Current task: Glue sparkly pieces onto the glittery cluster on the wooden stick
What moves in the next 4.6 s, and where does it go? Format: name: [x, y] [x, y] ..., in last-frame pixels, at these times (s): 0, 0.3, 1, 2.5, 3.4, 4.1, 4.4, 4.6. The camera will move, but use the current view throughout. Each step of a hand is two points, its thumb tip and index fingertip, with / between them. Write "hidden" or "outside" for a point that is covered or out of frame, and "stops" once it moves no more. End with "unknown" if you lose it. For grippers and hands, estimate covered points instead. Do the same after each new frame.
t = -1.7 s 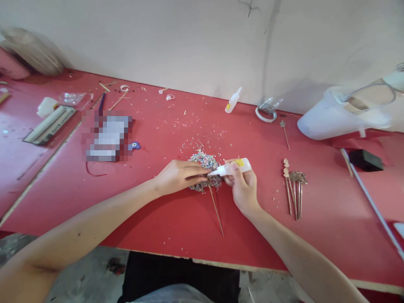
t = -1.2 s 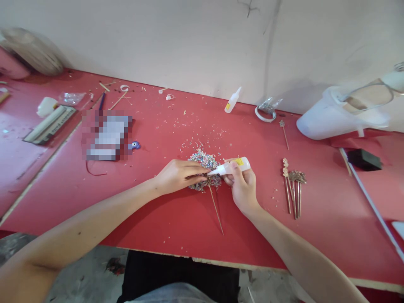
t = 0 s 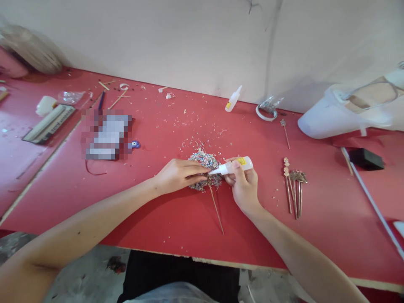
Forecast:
white glue bottle with yellow label: [234, 166] [234, 167] [234, 169] [245, 152] [247, 159] stops
thin stick with ornamental head: [215, 204] [215, 204] [214, 204] [204, 201] [198, 196] [197, 189] stops
left hand: [205, 179]/[211, 173] [205, 179]/[211, 173] [205, 179]/[210, 173] [203, 175]/[209, 168] [199, 168]/[206, 161] [197, 161]/[203, 155] stops
right hand: [234, 161]/[228, 165] [234, 161]/[227, 164] [232, 166]/[228, 165] [237, 157]/[251, 157] [218, 175]/[219, 172] [214, 185]/[208, 182] [212, 187]/[205, 187] [212, 186]/[205, 187]

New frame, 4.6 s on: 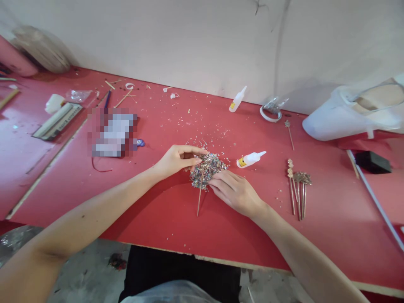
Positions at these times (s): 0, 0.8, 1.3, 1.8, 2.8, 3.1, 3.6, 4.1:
thin stick with ornamental head: [201, 188] [200, 188] [200, 189] [202, 196] [203, 196] [203, 197] [202, 195] [204, 199]
left hand: [201, 161]/[207, 154] [201, 161]/[208, 154] [203, 162]/[208, 155] [207, 170]/[210, 164] [208, 170]/[207, 168] [208, 170]/[207, 168] [207, 169]/[205, 167] [210, 172]/[208, 170]
right hand: [215, 185]/[208, 186] [216, 185]/[209, 185] [225, 171]/[224, 170] [219, 174]/[219, 172] [218, 174]/[218, 172] [218, 174]/[218, 172] [221, 171]/[221, 170] [217, 170]/[214, 173]

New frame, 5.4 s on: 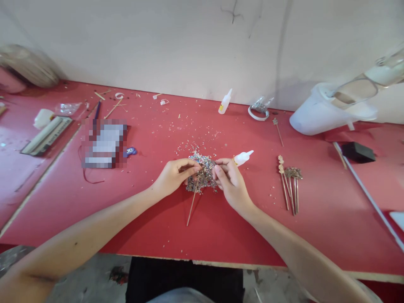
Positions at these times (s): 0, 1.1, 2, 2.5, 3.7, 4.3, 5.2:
thin dark picking tool: [221, 164] [217, 173] stops
right hand: [216, 168]/[213, 166] [209, 173]/[209, 174] [209, 174]/[209, 174] [210, 174]/[209, 175] stops

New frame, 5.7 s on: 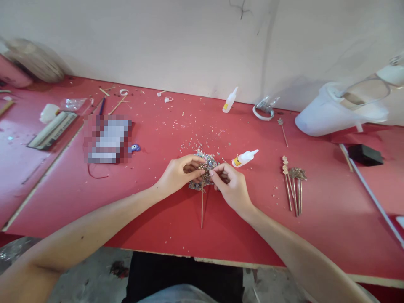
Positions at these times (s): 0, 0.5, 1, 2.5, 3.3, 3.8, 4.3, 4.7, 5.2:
thin stick with ornamental head: [203, 198] [204, 198] [206, 198] [197, 198] [194, 198] [193, 198] [192, 198] [193, 199] [197, 204]
right hand: [211, 172]/[214, 177] [211, 172]/[214, 178] [211, 172]/[213, 178] [210, 173]/[214, 179] [210, 174]/[212, 179] [211, 174]/[213, 178] [211, 175]/[213, 178] [214, 171]/[211, 169] [211, 174]/[213, 179]

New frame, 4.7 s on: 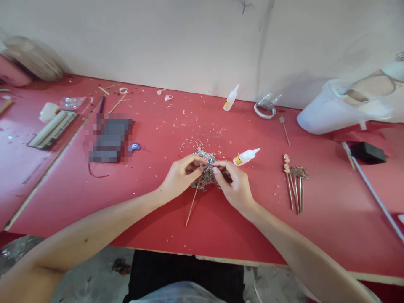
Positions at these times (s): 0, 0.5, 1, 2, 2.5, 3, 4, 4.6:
thin stick with ornamental head: [194, 198] [198, 203] [208, 207] stops
left hand: [203, 169]/[206, 165] [208, 175]/[208, 170] stops
right hand: [216, 170]/[212, 168] [212, 173]/[214, 178] stops

